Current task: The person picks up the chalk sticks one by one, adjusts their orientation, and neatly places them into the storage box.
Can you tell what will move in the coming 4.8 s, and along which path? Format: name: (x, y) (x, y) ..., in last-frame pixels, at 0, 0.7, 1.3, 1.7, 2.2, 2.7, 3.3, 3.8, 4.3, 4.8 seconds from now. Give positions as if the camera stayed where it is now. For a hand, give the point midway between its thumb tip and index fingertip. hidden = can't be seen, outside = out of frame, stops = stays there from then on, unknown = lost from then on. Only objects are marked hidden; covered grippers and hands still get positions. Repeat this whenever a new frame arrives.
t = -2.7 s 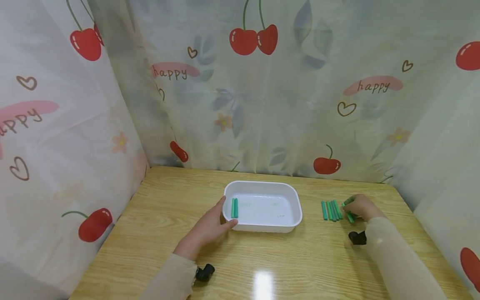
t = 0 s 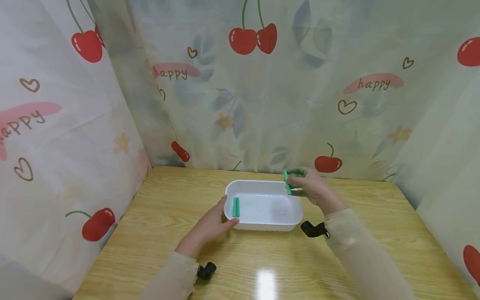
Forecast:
green chalk stick: (287, 182) (265, 188) (251, 196) (247, 201) (245, 205) (240, 207) stops
right hand: (284, 176) (262, 181) (250, 190) (246, 196) (245, 200) (245, 200) (246, 199) (251, 199) (262, 197) (278, 193)

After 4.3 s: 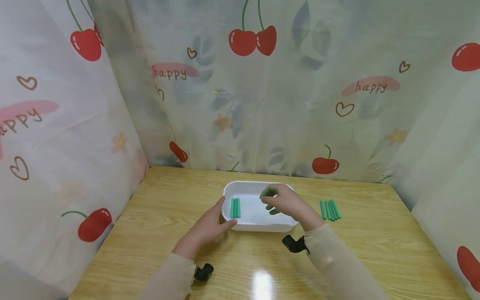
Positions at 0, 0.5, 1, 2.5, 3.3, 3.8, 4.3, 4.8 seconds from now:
right hand: (260, 197) (276, 194) (298, 194) (330, 194) (333, 197) (331, 199) (333, 202) (335, 204)

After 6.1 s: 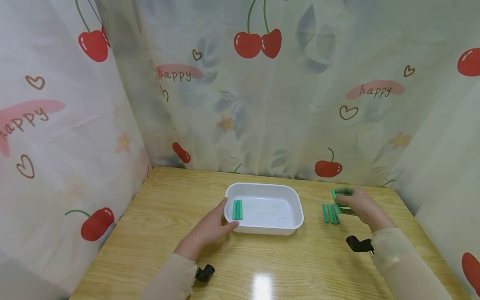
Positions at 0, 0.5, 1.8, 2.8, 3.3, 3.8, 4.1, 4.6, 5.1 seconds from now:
green chalk stick: (336, 201) (326, 193) (277, 184) (252, 198) (249, 203) (248, 207) (244, 210) stops
right hand: (330, 194) (319, 186) (274, 178) (250, 192) (249, 199) (248, 202) (248, 203) (247, 201) (253, 197)

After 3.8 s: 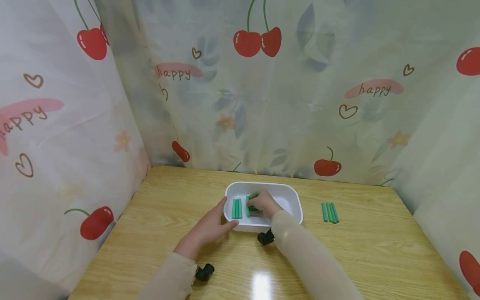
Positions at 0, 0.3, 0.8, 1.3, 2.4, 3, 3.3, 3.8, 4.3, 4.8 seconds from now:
right hand: (248, 201) (247, 202) (247, 200) (253, 196) (278, 195) (300, 197) (314, 199) (331, 200) stops

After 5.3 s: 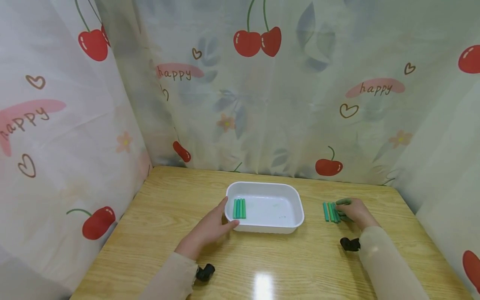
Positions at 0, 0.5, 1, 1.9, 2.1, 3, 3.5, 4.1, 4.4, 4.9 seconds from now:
dark green chalk stick: (337, 212) (336, 212) (337, 211) (340, 215) (341, 216) (324, 205) (303, 199) (280, 197) (269, 198) (258, 202)
right hand: (333, 203) (332, 203) (333, 203) (334, 208) (334, 207) (318, 197) (298, 192) (277, 190) (267, 192) (257, 196)

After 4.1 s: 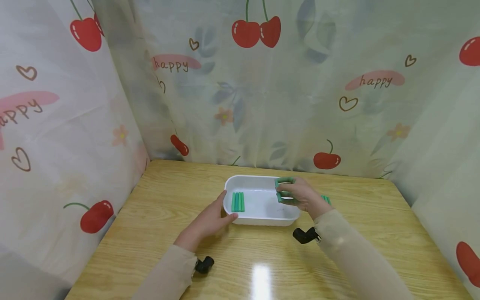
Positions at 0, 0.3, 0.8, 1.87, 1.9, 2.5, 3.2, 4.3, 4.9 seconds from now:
dark green chalk stick: (278, 191) (268, 192) (257, 196) (246, 202) stops
right hand: (275, 184) (266, 186) (255, 190) (249, 195) (249, 195) (251, 195) (265, 195) (290, 192) (311, 188)

